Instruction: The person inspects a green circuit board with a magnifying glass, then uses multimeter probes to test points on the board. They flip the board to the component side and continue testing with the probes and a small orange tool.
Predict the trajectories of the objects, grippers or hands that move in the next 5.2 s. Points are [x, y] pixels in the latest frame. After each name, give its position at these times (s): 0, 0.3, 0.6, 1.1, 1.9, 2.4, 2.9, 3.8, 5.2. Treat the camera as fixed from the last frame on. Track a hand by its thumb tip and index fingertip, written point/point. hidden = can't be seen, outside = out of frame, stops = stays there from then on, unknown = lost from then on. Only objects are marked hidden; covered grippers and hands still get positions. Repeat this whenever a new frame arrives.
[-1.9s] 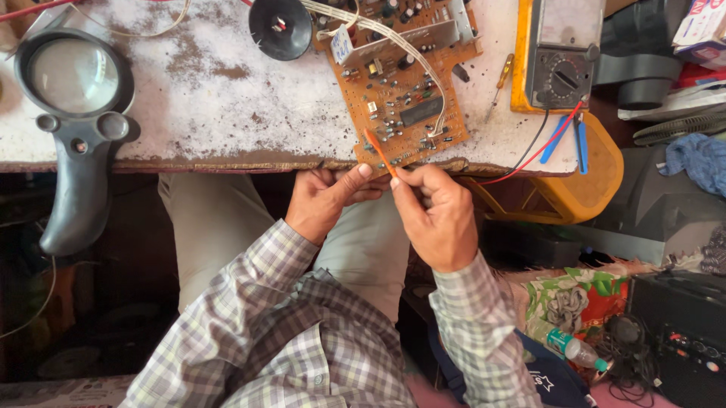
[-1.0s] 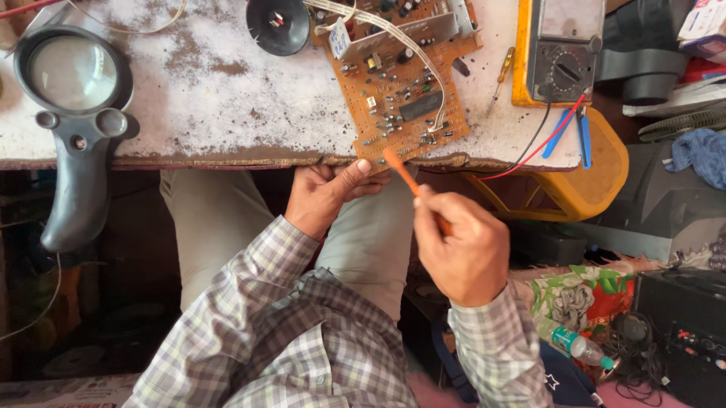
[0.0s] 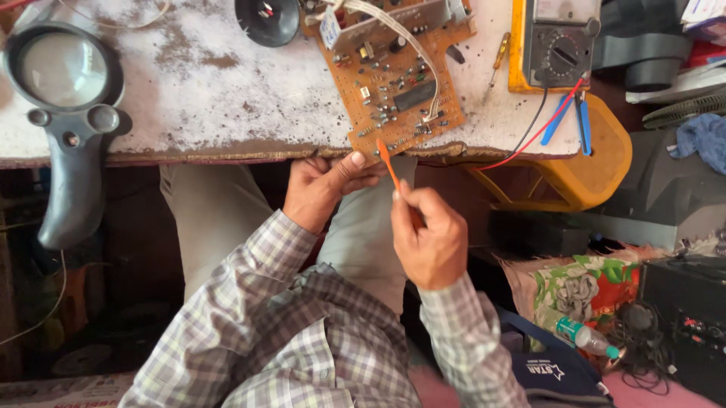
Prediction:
orange toothbrush: [398, 186] [396, 186] [401, 208] [391, 201] [409, 177] [441, 212] [417, 186] [460, 202] [432, 171]
left hand: [359, 155]/[372, 148] [358, 154]/[371, 148] [353, 155]/[365, 148] [349, 166]/[363, 165] [349, 172]/[357, 159] [343, 177]/[351, 162] [343, 184]/[349, 170] [343, 182]/[350, 167] [344, 173]/[353, 172]
right hand: [401, 194]/[408, 198] [395, 191]/[403, 198] [402, 208]/[408, 210] [396, 211]/[401, 213] [412, 188]/[416, 187] [442, 215]/[447, 212] [420, 195]/[426, 188] [463, 211]/[469, 206] [437, 175]/[441, 181]

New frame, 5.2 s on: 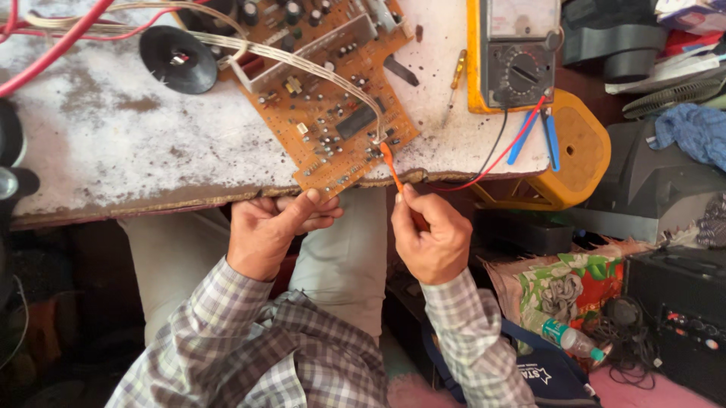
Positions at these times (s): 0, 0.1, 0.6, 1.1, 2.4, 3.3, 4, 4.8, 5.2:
orange toothbrush: [400, 188] [410, 188] [413, 213] [381, 187] [410, 196] [406, 174] [468, 147] [399, 196] [391, 172]
orange-brown circuit board: [313, 66] [313, 66] [313, 66] [313, 66] [313, 66] [313, 66] [311, 73] [289, 99] [289, 99]
left hand: [308, 196]/[320, 192] [308, 195]/[321, 192] [319, 205]/[333, 204] [321, 205]/[335, 204] [327, 196]/[339, 196] [330, 192]/[343, 195] [284, 216]/[284, 208] [340, 248]/[324, 115] [333, 256]/[327, 100]
right hand: [406, 192]/[411, 198] [416, 192]/[419, 199] [418, 217]/[425, 211] [382, 193]/[385, 197] [413, 206]/[418, 199] [412, 188]/[412, 182] [467, 157]/[473, 150] [401, 204]/[409, 194] [392, 177]/[398, 180]

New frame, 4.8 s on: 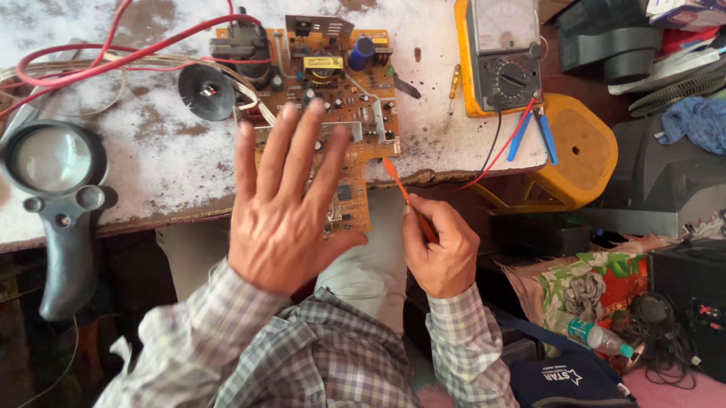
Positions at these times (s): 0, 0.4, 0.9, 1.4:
orange toothbrush: [408, 201] [400, 179] [393, 191] [436, 179]
right hand: [411, 207]/[417, 197] [400, 184]/[406, 186] [394, 196]/[400, 197] [435, 189]/[438, 181]

